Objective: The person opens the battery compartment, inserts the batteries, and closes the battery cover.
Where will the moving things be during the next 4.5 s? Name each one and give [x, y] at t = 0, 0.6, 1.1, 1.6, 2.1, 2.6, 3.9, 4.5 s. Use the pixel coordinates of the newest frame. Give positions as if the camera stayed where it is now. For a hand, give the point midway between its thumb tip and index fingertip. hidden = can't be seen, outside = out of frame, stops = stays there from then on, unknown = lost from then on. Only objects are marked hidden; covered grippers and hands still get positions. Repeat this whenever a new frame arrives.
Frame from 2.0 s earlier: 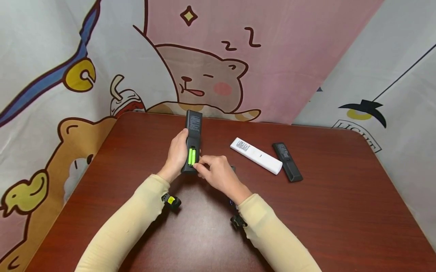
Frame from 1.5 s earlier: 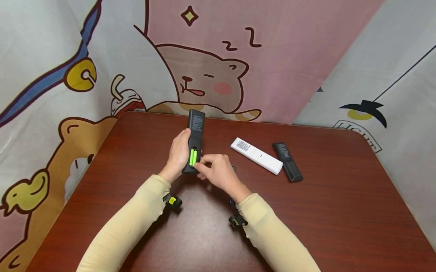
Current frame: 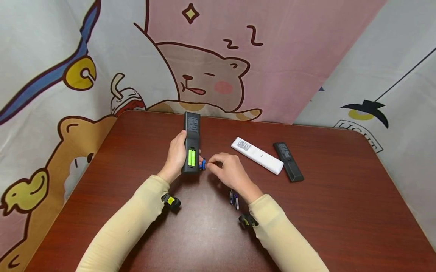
black battery cover: hidden hidden [231, 174] [232, 174] [232, 174] [231, 173] [227, 170] [222, 168]
right hand: [212, 166] [225, 167] [232, 167] [234, 170] [235, 171] [235, 169] [233, 164] [228, 163]

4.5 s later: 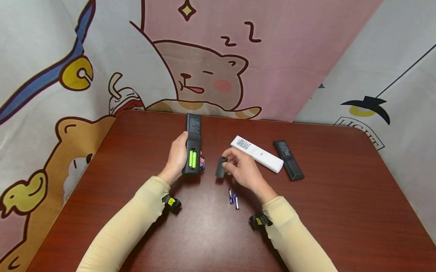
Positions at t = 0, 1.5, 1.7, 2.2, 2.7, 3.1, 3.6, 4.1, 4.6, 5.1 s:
black battery cover: [221, 168] [206, 162] [205, 161] [201, 161] [200, 162] stops
left hand: [195, 133] [199, 135] [200, 136] [201, 136] stops
right hand: [227, 162] [214, 156] [212, 155] [210, 154] [207, 155] stops

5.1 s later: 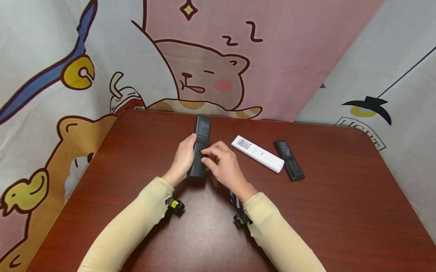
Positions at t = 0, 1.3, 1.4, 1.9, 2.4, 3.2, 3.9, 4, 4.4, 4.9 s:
large black remote control: [200, 146] [185, 147] [182, 147] [172, 149] [168, 153] [164, 153] [164, 155] [164, 155] [166, 137] [166, 137]
black battery cover: [198, 162] [182, 163] [179, 163] [169, 164] [164, 166] [161, 168] [158, 168] stops
left hand: [204, 137] [186, 137] [183, 138] [171, 141] [168, 144] [164, 144] [161, 144] [161, 144] [160, 141] [165, 140]
right hand: [206, 156] [228, 155] [229, 155] [238, 155] [248, 154] [261, 152] [266, 154] stops

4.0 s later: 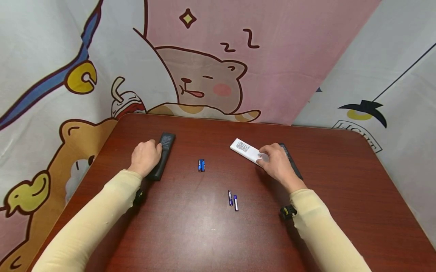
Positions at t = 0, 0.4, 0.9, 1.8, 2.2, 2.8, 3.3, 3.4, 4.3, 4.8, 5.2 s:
white remote control: [255, 156] [257, 156] [256, 156] [256, 155] [254, 155] [248, 154] [240, 153] [239, 153] [224, 152] [216, 153] [209, 153]
left hand: [161, 147] [160, 143] [164, 143] [173, 145] [173, 145] [178, 145] [187, 144] [188, 143] [198, 141] [197, 139] [195, 137]
right hand: [265, 157] [265, 158] [266, 158] [266, 159] [263, 160] [257, 160] [251, 159] [250, 159] [235, 159] [226, 160] [219, 161]

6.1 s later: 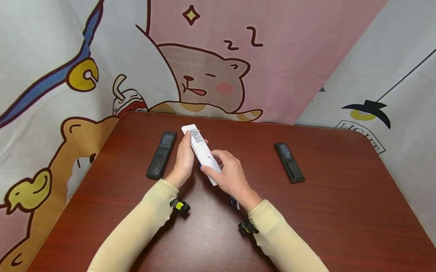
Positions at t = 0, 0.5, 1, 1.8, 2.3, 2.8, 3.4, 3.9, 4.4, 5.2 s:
white remote control: [202, 153] [199, 155] [195, 153] [194, 155] [194, 155] [195, 157] [195, 156] [195, 155] [194, 156] [191, 155]
white battery cover: [212, 165] [205, 168] [200, 168] [197, 170] [196, 170] [198, 172] [200, 172] [202, 172] [204, 171] [211, 170]
right hand: [211, 162] [206, 163] [205, 164] [201, 169] [201, 168] [203, 167] [208, 165] [212, 165] [215, 164] [221, 163]

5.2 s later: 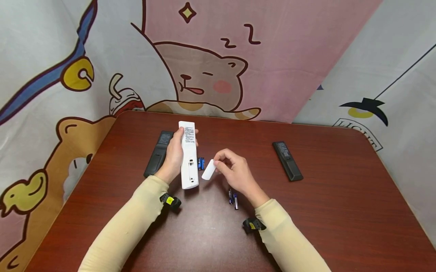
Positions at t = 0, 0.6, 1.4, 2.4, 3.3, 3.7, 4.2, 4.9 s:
white remote control: [189, 155] [186, 154] [185, 155] [181, 154] [180, 153] stops
white battery cover: [209, 169] [215, 168] [222, 167] [231, 171] [236, 170] [239, 170] stops
left hand: [194, 129] [192, 129] [190, 128] [187, 128] [185, 127] stops
right hand: [219, 162] [225, 161] [232, 161] [241, 163] [247, 165] [250, 165] stops

